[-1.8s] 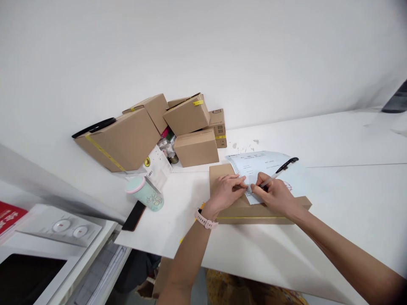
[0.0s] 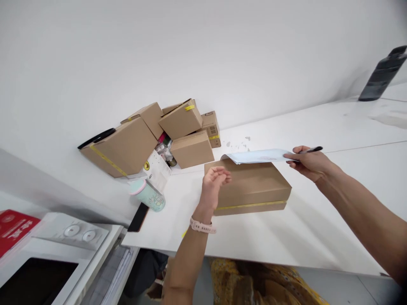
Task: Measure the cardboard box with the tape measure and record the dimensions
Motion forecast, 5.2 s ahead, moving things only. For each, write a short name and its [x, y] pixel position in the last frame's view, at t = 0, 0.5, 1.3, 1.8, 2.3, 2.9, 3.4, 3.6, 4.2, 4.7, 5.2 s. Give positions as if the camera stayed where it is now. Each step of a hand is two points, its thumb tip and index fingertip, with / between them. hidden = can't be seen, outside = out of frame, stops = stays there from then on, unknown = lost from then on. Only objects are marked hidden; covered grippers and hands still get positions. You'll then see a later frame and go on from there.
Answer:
light blue testing report booklet: [259, 156] [261, 159] [262, 173] [284, 179] [346, 206] [327, 202] stops
black and clear pen: [307, 152] [306, 155] [304, 176] [340, 207] [330, 217] [321, 225] [318, 213] [316, 214] [314, 215] [306, 218] [298, 219]
left hand: [226, 175]/[226, 168] [235, 165]/[233, 164] [240, 191]/[235, 184] [255, 205]/[251, 198] [316, 235]/[313, 224] [308, 242]/[317, 244] [327, 271]/[319, 249] [327, 271]/[320, 249] [324, 269]/[319, 248] [323, 268]/[319, 249] [306, 259]/[304, 245]
right hand: [282, 157]/[297, 151] [281, 157]/[296, 152] [282, 167]/[300, 169] [320, 184]/[335, 191] unknown

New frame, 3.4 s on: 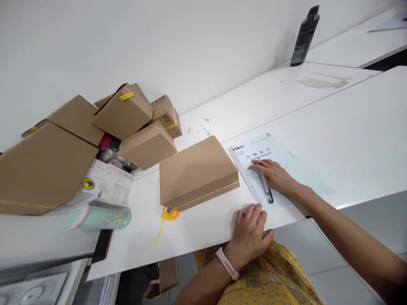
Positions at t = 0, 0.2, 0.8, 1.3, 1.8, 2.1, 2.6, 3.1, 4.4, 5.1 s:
black and clear pen: [265, 182] [264, 184] [262, 186] [257, 191] [250, 195] stops
yellow tape measure: [170, 213] [170, 213] [170, 213] [170, 213] [170, 213] [170, 213] [170, 213] [145, 242] [138, 189] [146, 186]
left hand: [274, 231]/[268, 214] [274, 231]/[269, 214] [272, 229]/[268, 214] [272, 228]/[268, 214] [257, 230]/[255, 218] [184, 219]/[182, 214] [178, 214]/[162, 206] [127, 245]/[150, 225] [128, 179]/[145, 185] [145, 180]/[150, 179]
right hand: [266, 174]/[250, 170] [268, 175]/[254, 163] [264, 198]/[256, 190] [258, 193]/[251, 191] [259, 185]/[255, 184] [259, 185]/[256, 186] [259, 187]/[258, 187] unknown

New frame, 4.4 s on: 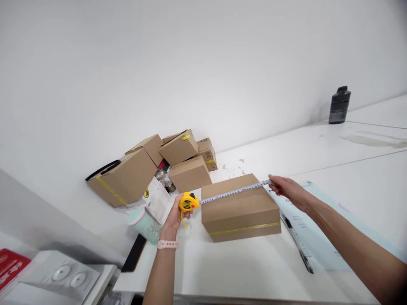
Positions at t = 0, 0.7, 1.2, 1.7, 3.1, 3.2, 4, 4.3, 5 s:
flat cardboard box with yellow tape strip: [239, 208] [239, 208] [239, 208] [239, 208] [239, 208] [239, 208] [239, 208] [239, 208] [226, 210]
yellow tape measure: [188, 202] [188, 204] [188, 204] [187, 204] [241, 257] [244, 268] [253, 280] [251, 281] [191, 247]
left hand: [183, 192]/[192, 201] [189, 199]/[191, 199] unknown
right hand: [268, 174]/[276, 186] [255, 185]/[265, 194] [253, 187]/[263, 197] unknown

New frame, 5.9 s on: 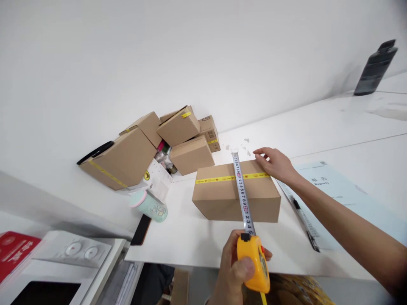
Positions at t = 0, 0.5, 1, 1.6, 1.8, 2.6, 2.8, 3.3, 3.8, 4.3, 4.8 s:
black and clear pen: [305, 223] [305, 223] [305, 223] [305, 223] [305, 223] [305, 223] [305, 223] [305, 223] [310, 221] [358, 219] [364, 236]
yellow tape measure: [253, 262] [260, 276] [269, 280] [253, 237] [253, 238] [260, 247] [224, 230] [177, 212] [180, 216] [216, 183] [214, 184]
left hand: [248, 264]/[254, 243] [251, 279]/[258, 256] [259, 287]/[265, 259] [249, 232]/[248, 210] [249, 233]/[249, 211] [274, 272]/[239, 210] [230, 240]/[201, 203] [170, 213]/[174, 203] [188, 214]/[174, 202] [224, 187]/[213, 172] [349, 293]/[330, 252]
right hand: [256, 156]/[253, 156] [239, 159]/[235, 165] [235, 163]/[237, 166] [234, 165]/[236, 169] [235, 164]/[238, 170] [240, 183]/[243, 187] [259, 197]/[251, 197] [267, 199]/[263, 173] [300, 210]/[304, 206] [332, 206]/[316, 200] [341, 223]/[320, 224]

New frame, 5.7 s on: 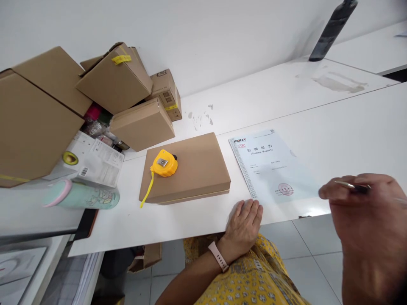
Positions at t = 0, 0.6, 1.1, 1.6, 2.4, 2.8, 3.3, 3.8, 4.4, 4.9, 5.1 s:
black and clear pen: [362, 189] [292, 195] [287, 197] [284, 197] [285, 196] [286, 198] [288, 196] [286, 196] stops
right hand: [345, 178]/[346, 185] [258, 191]/[267, 200] [256, 194]/[263, 201] [255, 194]/[263, 202] [256, 194]/[265, 202] stops

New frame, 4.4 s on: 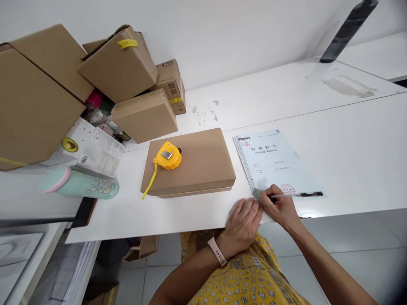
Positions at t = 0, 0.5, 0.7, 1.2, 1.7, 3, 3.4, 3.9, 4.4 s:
black and clear pen: [290, 195] [290, 196] [289, 194] [291, 195] [291, 194] [277, 188] [282, 193] stops
yellow tape measure: [169, 156] [169, 156] [169, 156] [169, 156] [169, 156] [169, 156] [171, 157] [204, 198] [131, 164]
left hand: [260, 222]/[262, 206] [260, 222]/[262, 206] [260, 222]/[262, 206] [260, 221]/[263, 206] [259, 221]/[263, 206] [240, 205]/[240, 190] [183, 162]/[166, 151] [198, 198]/[200, 183] [123, 156]/[130, 160]
right hand: [258, 191]/[268, 201] [260, 192]/[268, 201] [261, 191]/[270, 201] [261, 192]/[269, 200] [262, 192]/[270, 200] [283, 180]/[274, 165] [287, 178]/[285, 166] [242, 183]/[229, 202] [231, 146]/[240, 157]

